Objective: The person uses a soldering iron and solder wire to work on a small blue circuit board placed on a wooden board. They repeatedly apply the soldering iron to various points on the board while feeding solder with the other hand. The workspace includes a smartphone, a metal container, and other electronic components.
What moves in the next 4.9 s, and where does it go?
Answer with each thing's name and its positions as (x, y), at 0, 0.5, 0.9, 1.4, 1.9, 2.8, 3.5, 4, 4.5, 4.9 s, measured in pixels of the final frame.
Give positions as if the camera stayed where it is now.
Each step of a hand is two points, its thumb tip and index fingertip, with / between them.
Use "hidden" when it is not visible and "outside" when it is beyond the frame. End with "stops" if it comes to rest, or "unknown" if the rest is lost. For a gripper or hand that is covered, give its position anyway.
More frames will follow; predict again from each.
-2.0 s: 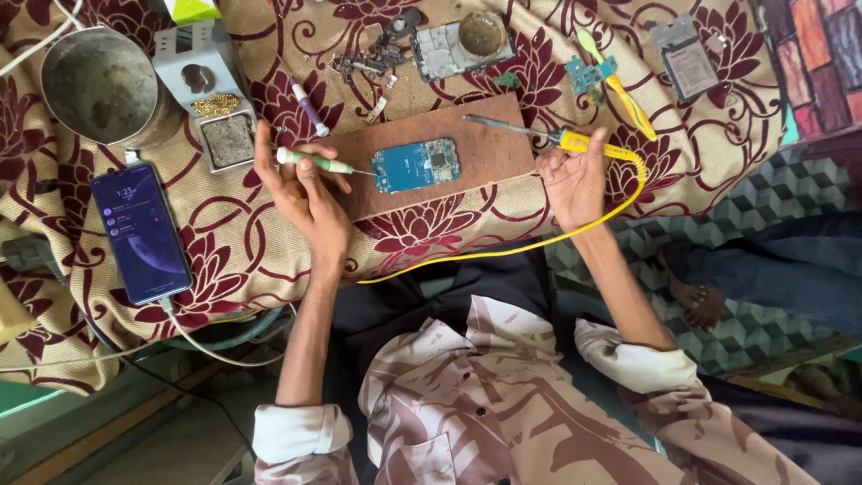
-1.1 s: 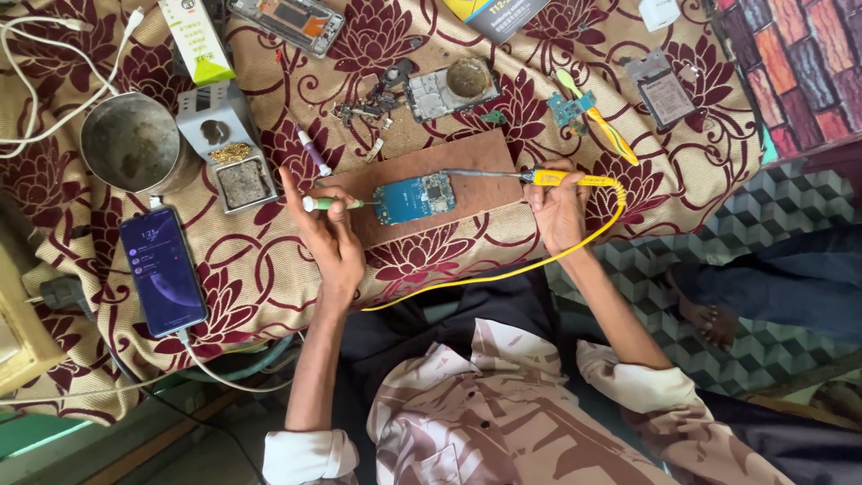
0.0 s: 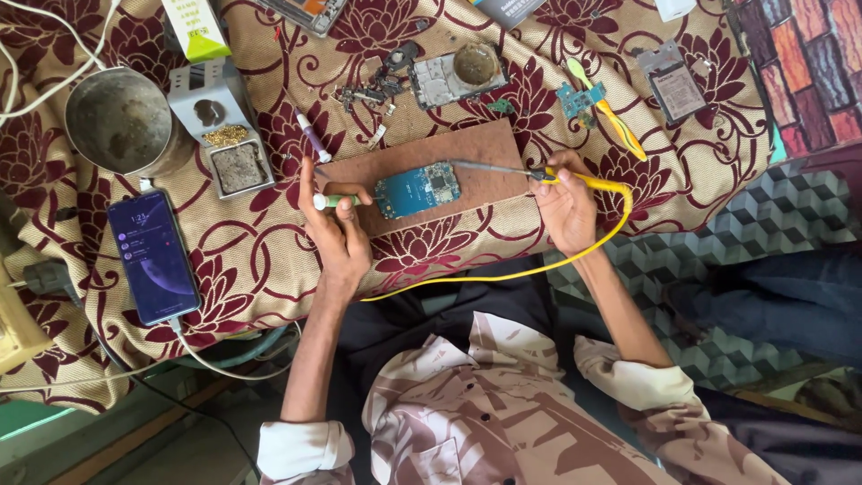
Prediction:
yellow soldering iron: (550, 175) (550, 191) (550, 193) (546, 192) (545, 193) (546, 175) (564, 169) (547, 188) (545, 196) (541, 197)
right hand: (564, 174)/(556, 170) (553, 197)/(556, 182) (553, 199)/(560, 188) (547, 197)/(557, 189) (544, 197)/(556, 191) (555, 182)/(551, 168) (578, 164)/(563, 156) (555, 184)/(548, 180) (539, 195)/(537, 189) (533, 199)/(530, 190)

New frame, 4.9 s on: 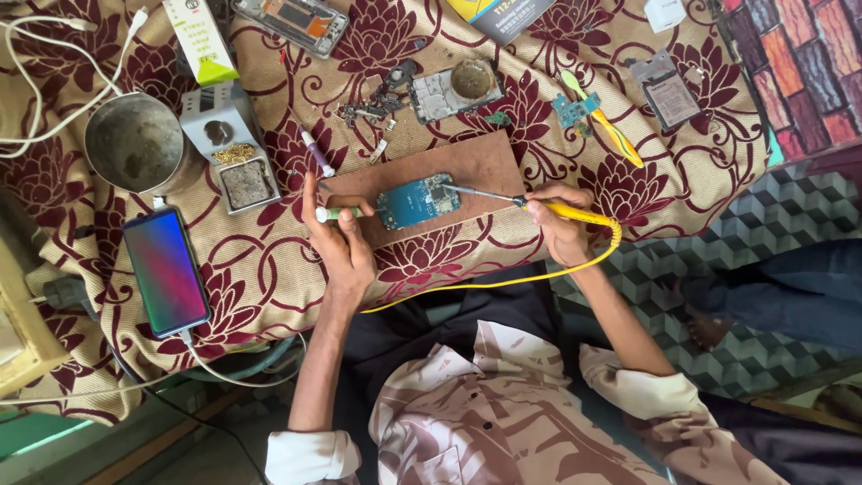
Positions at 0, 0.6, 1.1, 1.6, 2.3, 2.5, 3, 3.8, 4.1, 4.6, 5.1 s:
yellow soldering iron: (543, 206) (541, 206) (540, 204) (549, 206) (551, 197) (550, 194) (544, 175) (559, 164) (559, 177) (553, 183) (548, 184)
right hand: (535, 208)/(532, 200) (529, 210)/(533, 202) (527, 212)/(530, 203) (537, 217)/(539, 209) (556, 199)/(552, 188) (552, 195)/(553, 187) (568, 183)/(549, 168) (580, 167)/(563, 153) (578, 168)/(563, 168) (565, 174)/(559, 173) (557, 174)/(552, 176)

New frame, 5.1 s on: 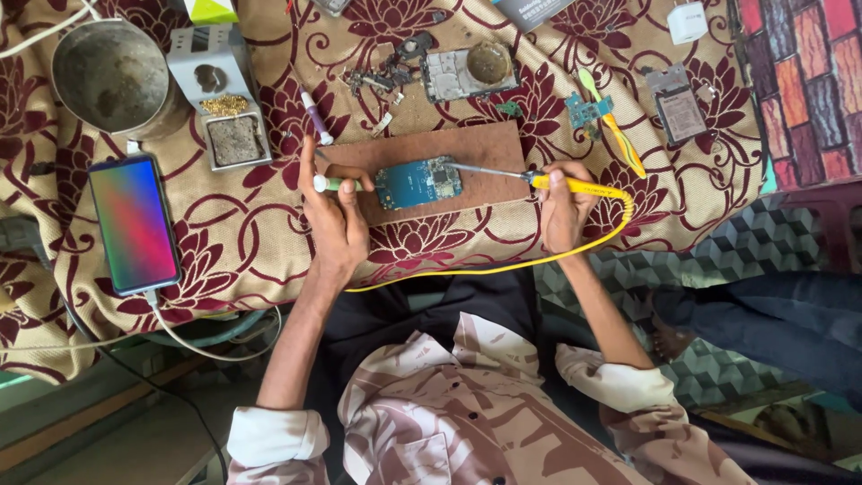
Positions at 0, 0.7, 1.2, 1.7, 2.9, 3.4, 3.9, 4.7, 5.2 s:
yellow soldering iron: (544, 182) (544, 182) (547, 180) (546, 182) (533, 177) (518, 226) (565, 141) (538, 89) (558, 147)
green and white precision screwdriver: (339, 185) (338, 184) (338, 183) (337, 185) (336, 169) (345, 159) (342, 154) (342, 157) (335, 157)
left hand: (344, 180)/(305, 140) (346, 180)/(306, 140) (345, 181)/(304, 140) (344, 182)/(306, 140) (342, 164)/(309, 124) (348, 155)/(312, 115) (346, 149)/(313, 110) (346, 152)/(310, 112) (338, 152)/(303, 111)
right hand: (555, 173)/(549, 174) (555, 174)/(551, 175) (560, 173)/(554, 177) (558, 175)/(554, 181) (540, 169)/(538, 172) (510, 231)/(517, 220) (560, 150)/(569, 135) (530, 92)/(537, 73) (575, 147)/(557, 141)

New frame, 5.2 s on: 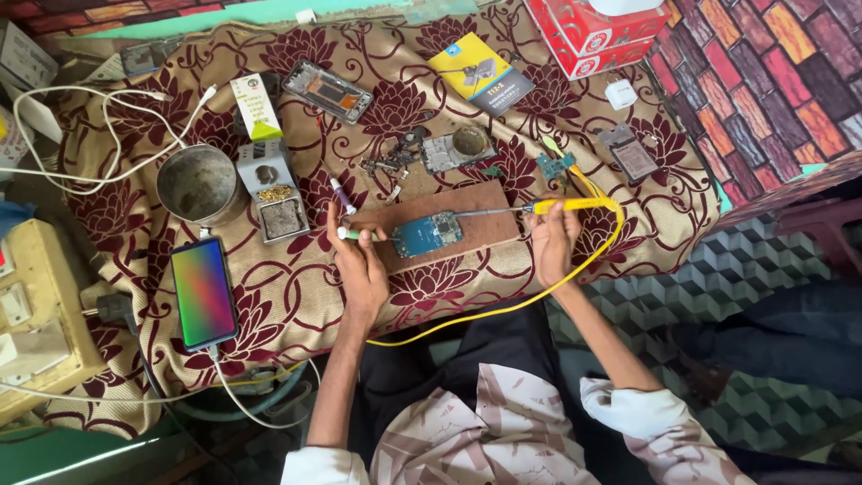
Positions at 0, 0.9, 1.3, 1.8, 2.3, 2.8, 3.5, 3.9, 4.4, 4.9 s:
yellow soldering iron: (545, 206) (535, 239) (536, 246) (535, 244) (534, 246) (518, 242) (536, 212) (548, 216) (535, 219) (531, 219)
green and white precision screwdriver: (358, 234) (361, 250) (362, 255) (363, 253) (365, 252) (368, 248) (372, 252) (369, 252) (367, 255) (372, 260)
left hand: (361, 229)/(331, 201) (376, 246)/(333, 221) (378, 249)/(336, 224) (377, 247)/(341, 224) (379, 244)/(341, 222) (380, 243)/(342, 218) (383, 248)/(355, 222) (379, 246)/(350, 221) (373, 256)/(344, 225) (379, 262)/(342, 230)
right hand: (560, 204)/(543, 202) (547, 235)/(538, 232) (547, 240)/(541, 241) (545, 238)/(539, 238) (542, 242)/(543, 246) (518, 236)/(526, 243) (547, 198)/(552, 207) (558, 204)/(555, 208) (544, 205)/(541, 218) (541, 205)/(538, 218)

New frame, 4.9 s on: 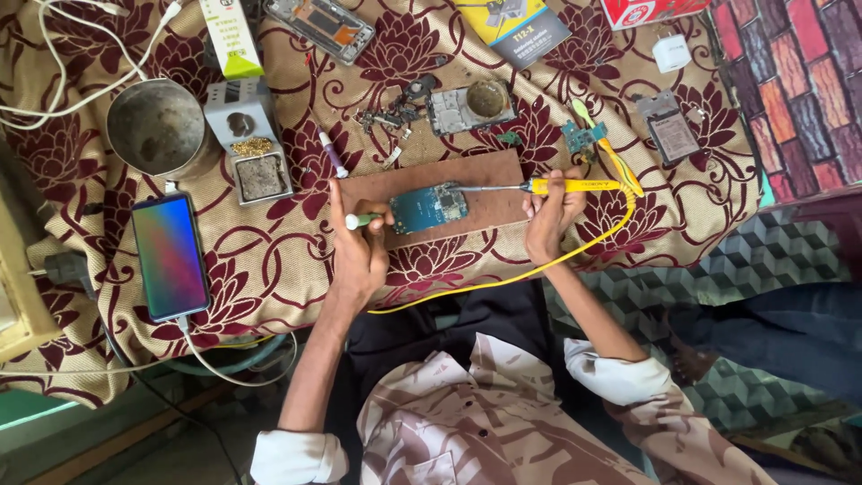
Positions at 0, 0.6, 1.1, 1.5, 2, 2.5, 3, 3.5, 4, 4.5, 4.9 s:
yellow soldering iron: (543, 186) (544, 189) (547, 192) (547, 189) (544, 194) (532, 204) (517, 171) (510, 130) (508, 138) (523, 133) (537, 141)
green and white precision screwdriver: (365, 220) (371, 219) (371, 220) (371, 219) (374, 219) (377, 212) (377, 205) (375, 201) (368, 196) stops
left hand: (373, 222)/(332, 185) (377, 219)/(340, 183) (379, 217)/(342, 182) (380, 218)/(342, 182) (381, 219)/(345, 182) (386, 213)/(349, 173) (385, 206)/(349, 169) (387, 197)/(356, 164) (380, 193)/(354, 159) stops
right hand: (556, 171)/(551, 185) (561, 175)/(554, 187) (562, 178)/(557, 191) (562, 177)/(559, 188) (560, 181)/(557, 191) (536, 193)/(547, 201) (496, 162)/(520, 174) (486, 131)/(501, 145) (479, 141)/(496, 141) (502, 135)/(525, 123) (521, 130)/(540, 150)

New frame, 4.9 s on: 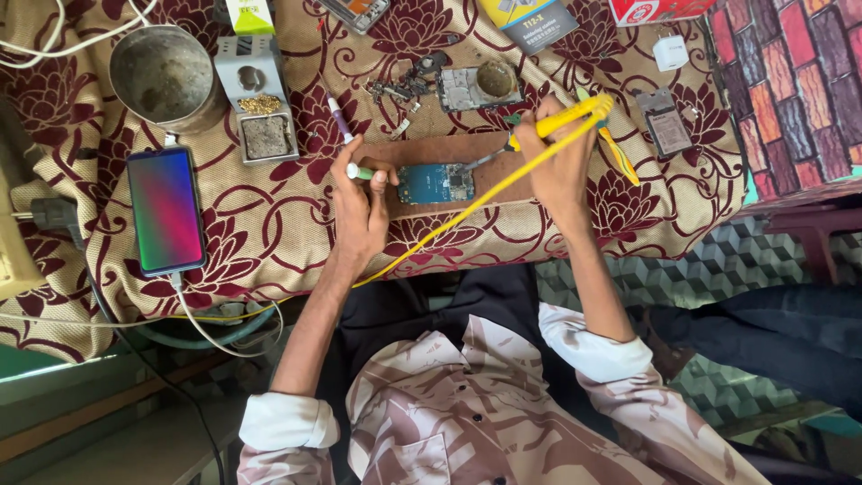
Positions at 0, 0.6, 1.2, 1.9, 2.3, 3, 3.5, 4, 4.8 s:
yellow soldering iron: (539, 129) (613, 131) (551, 115) (557, 176) (549, 189) (542, 198) stops
green and white precision screwdriver: (366, 174) (370, 178) (369, 181) (360, 181) (356, 187) stops
left hand: (379, 169)/(358, 136) (383, 174)/(363, 149) (381, 175)/(362, 149) (370, 176)/(347, 146) (369, 182)/(335, 149) stops
right hand: (524, 118)/(542, 138) (643, 136)/(610, 135) (549, 110)/(549, 102) (596, 168)/(566, 167) (581, 183)/(552, 183) (566, 190)/(543, 189) stops

